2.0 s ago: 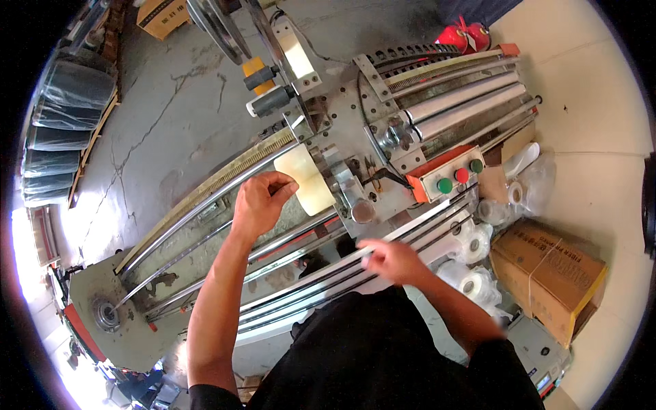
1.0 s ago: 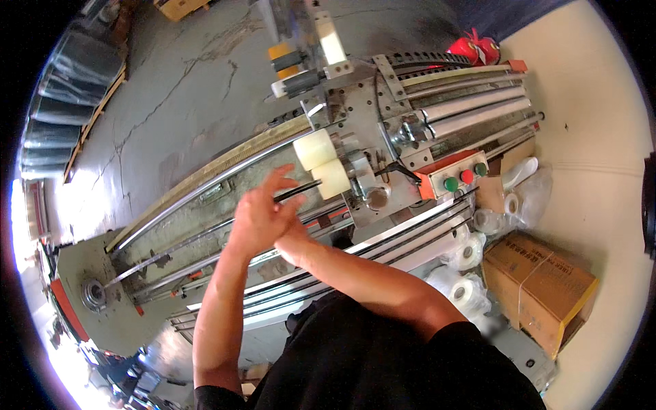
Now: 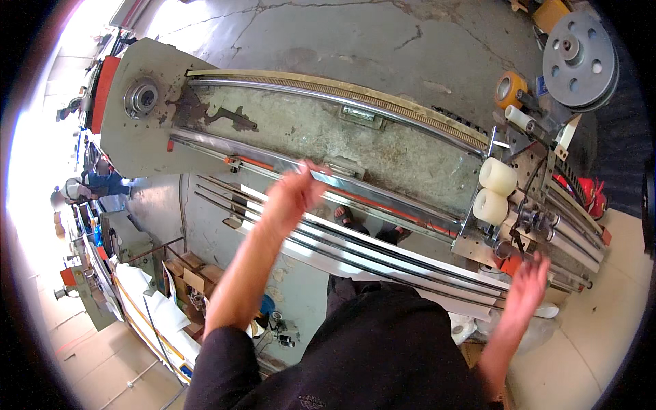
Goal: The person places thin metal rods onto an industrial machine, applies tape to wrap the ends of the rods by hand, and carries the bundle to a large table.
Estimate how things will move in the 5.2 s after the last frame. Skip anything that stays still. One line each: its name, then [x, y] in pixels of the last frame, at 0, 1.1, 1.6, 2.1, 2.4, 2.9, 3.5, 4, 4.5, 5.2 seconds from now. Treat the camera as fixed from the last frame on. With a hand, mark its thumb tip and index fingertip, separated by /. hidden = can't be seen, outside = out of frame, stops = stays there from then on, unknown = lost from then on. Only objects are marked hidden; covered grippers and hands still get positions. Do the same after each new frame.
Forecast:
long thin dark metal rod: [374, 201] [344, 263] [315, 240] [307, 239] [301, 239] [301, 239] hidden hidden hidden hidden
long thin dark metal rod: hidden hidden hidden hidden hidden hidden [361, 262] [505, 242] [539, 229] [534, 218]
left hand: [302, 163]/[320, 168] [279, 213]/[283, 220] [223, 168]/[222, 169] [208, 171]/[210, 176] [230, 177]/[229, 180] [222, 174]/[220, 181] [186, 187]/[192, 190] [270, 172]/[277, 170] [334, 140]/[339, 148] [414, 128]/[402, 105]
right hand: [548, 264]/[542, 253] [470, 297]/[466, 307] [351, 273]/[358, 269] [316, 246]/[323, 239] [315, 242]/[322, 236] [306, 234]/[309, 224] [317, 254]/[320, 253] [496, 248]/[499, 239] [523, 225]/[527, 217] [513, 213]/[518, 204]

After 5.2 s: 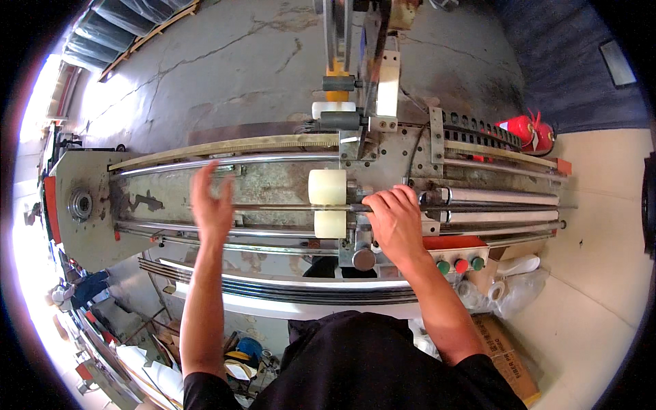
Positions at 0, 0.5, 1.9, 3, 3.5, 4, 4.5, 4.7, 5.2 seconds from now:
long thin dark metal rod: [402, 208] [394, 215] [397, 222] [394, 216] [398, 220] [393, 213] [402, 206] [403, 207] [414, 201]
left hand: [230, 179]/[217, 163] [325, 168]/[323, 172] [320, 223]/[321, 225] [316, 227]/[312, 181] [309, 230]/[314, 182] [289, 217]/[284, 206] [302, 216]/[299, 194] [330, 243]/[330, 200] [324, 234]/[327, 192]
right hand: [370, 213]/[368, 202] [369, 220]/[368, 208] [367, 231]/[366, 218] [364, 225]/[366, 210] [363, 227]/[366, 213] [362, 221]/[368, 207] [383, 212]/[381, 207] [381, 209]/[379, 202] [480, 277]/[500, 261]

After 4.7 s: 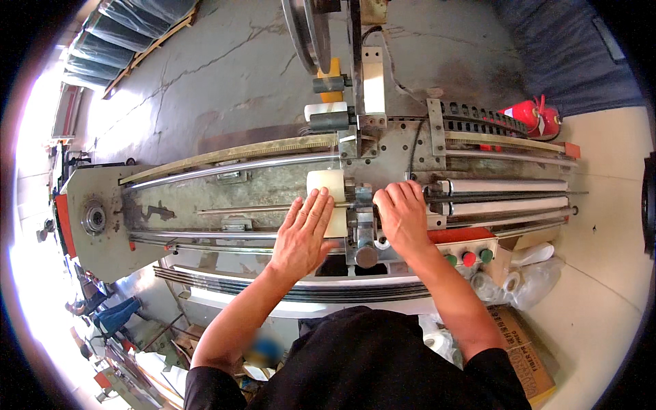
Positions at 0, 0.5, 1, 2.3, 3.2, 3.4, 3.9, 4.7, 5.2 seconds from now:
long thin dark metal rod: [405, 202] [417, 195] [406, 195] [214, 215] [200, 205] [181, 208] [182, 202] [176, 203] [171, 203]
left hand: [334, 242]/[332, 200] [329, 233]/[328, 192] [335, 234]/[334, 194] [203, 232]/[194, 205] [126, 237]/[116, 213] [127, 238]/[118, 216] [121, 221]/[116, 203] stops
right hand: [382, 206]/[380, 198] [490, 269]/[509, 253] [408, 281]/[410, 264] [214, 300]/[210, 287] [251, 216]/[284, 187] [393, 177]/[420, 167] [420, 172]/[434, 164] [398, 176]/[420, 160] [389, 188]/[415, 166]

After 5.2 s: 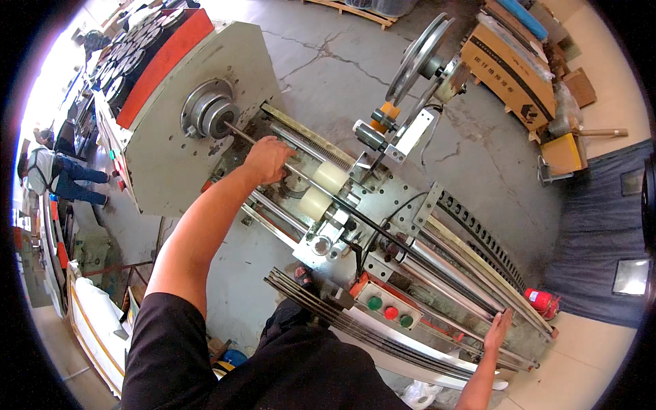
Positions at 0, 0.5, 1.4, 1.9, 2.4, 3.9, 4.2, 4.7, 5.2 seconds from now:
long thin dark metal rod: [374, 225] [364, 218] [350, 207] [338, 203] [327, 198] [327, 194] [324, 193] [324, 193] [315, 186]
left hand: [281, 174]/[293, 154] [267, 164]/[277, 148] [296, 189]/[307, 180] [251, 154]/[257, 142] [290, 189]/[295, 180] [300, 197]/[311, 180] [270, 175]/[280, 160] [248, 159]/[252, 147] [302, 198]/[315, 184]
right hand: [499, 314]/[508, 308] [490, 315]/[503, 307] [439, 287]/[457, 273] [441, 288]/[459, 274] [420, 279]/[440, 267] [369, 244]/[393, 234] [378, 248]/[402, 239] [392, 254]/[416, 248] [351, 230]/[377, 222]

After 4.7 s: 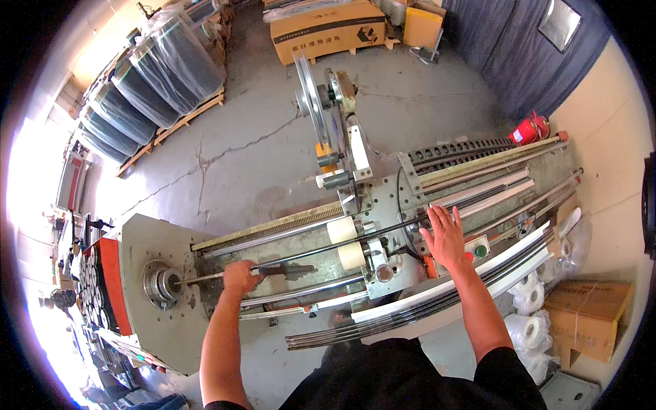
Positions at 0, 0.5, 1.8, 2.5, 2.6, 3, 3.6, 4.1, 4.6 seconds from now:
long thin dark metal rod: [338, 245] [329, 247] [322, 245] [327, 247] [330, 244] [328, 248] [322, 250] [321, 250] [315, 250]
left hand: [260, 279]/[252, 268] [328, 264]/[326, 245] [265, 273]/[259, 262] [332, 259]/[327, 244] [323, 262]/[319, 244] [262, 277]/[255, 264] [303, 268]/[296, 254] [338, 259]/[332, 244] [267, 271]/[261, 261]
right hand: [422, 230]/[431, 209] [383, 246]/[392, 223] [385, 241]/[386, 222] [380, 248]/[378, 228] [382, 248]/[381, 227] [382, 249]/[383, 228] stops

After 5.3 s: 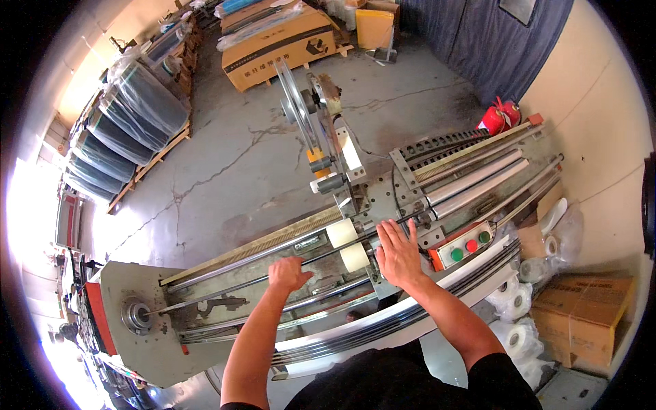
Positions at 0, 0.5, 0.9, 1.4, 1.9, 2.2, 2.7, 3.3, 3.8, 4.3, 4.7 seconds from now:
long thin dark metal rod: [302, 264] [287, 270] [278, 272] [287, 268] [281, 272] [284, 275] [279, 276] [274, 277] [271, 274] [277, 272] [278, 271]
clear tape strip: hidden hidden hidden hidden hidden [344, 212] [349, 214] [350, 210] [362, 223] hidden hidden
left hand: [312, 276]/[303, 263] [321, 274]/[312, 248] [250, 292]/[243, 281] [303, 274]/[297, 259] [307, 273]/[299, 258] [262, 285]/[256, 277] [301, 275]/[295, 261] [349, 262]/[341, 251] [350, 259]/[342, 247] [347, 259]/[337, 247] [345, 259]/[334, 243]

